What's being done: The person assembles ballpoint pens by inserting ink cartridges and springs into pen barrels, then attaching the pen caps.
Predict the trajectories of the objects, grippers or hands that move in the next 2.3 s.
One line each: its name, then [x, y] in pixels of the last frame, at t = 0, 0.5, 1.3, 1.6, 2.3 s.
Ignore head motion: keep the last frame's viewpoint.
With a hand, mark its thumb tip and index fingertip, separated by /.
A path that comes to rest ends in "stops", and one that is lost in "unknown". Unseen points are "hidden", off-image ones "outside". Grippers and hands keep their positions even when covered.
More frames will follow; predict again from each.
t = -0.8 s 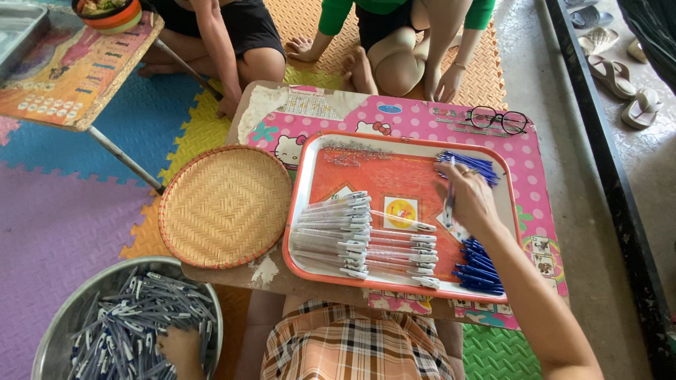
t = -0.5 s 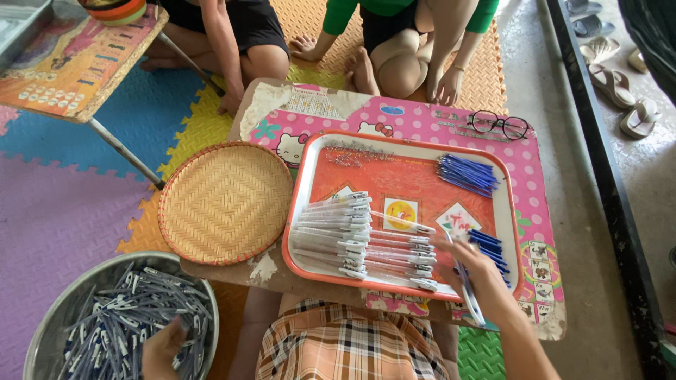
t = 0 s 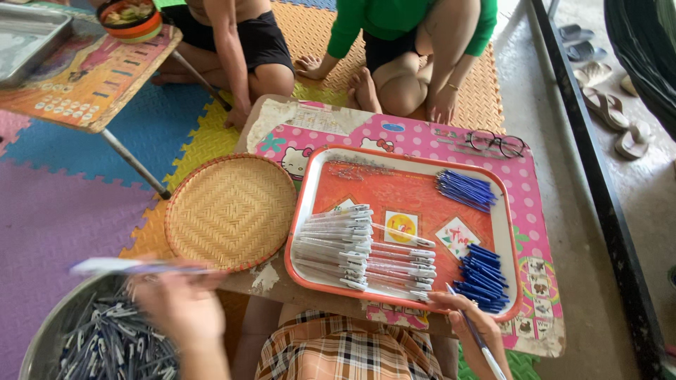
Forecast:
clear and white ballpoint pen with blue button: [477, 338] [447, 299] [478, 305] [478, 294] [457, 307]
clear and white ballpoint pen with blue button: [146, 268] [405, 281] [401, 264] [404, 266] [404, 291]
left hand: [174, 275]/[165, 266] [398, 307]/[410, 288] [404, 302]/[405, 264] [404, 304]/[403, 265] [395, 313]/[405, 287]
right hand: [452, 308]/[434, 293] [402, 282]/[408, 260] [421, 282]/[416, 270] [421, 280]/[414, 271] [429, 289]/[423, 269]

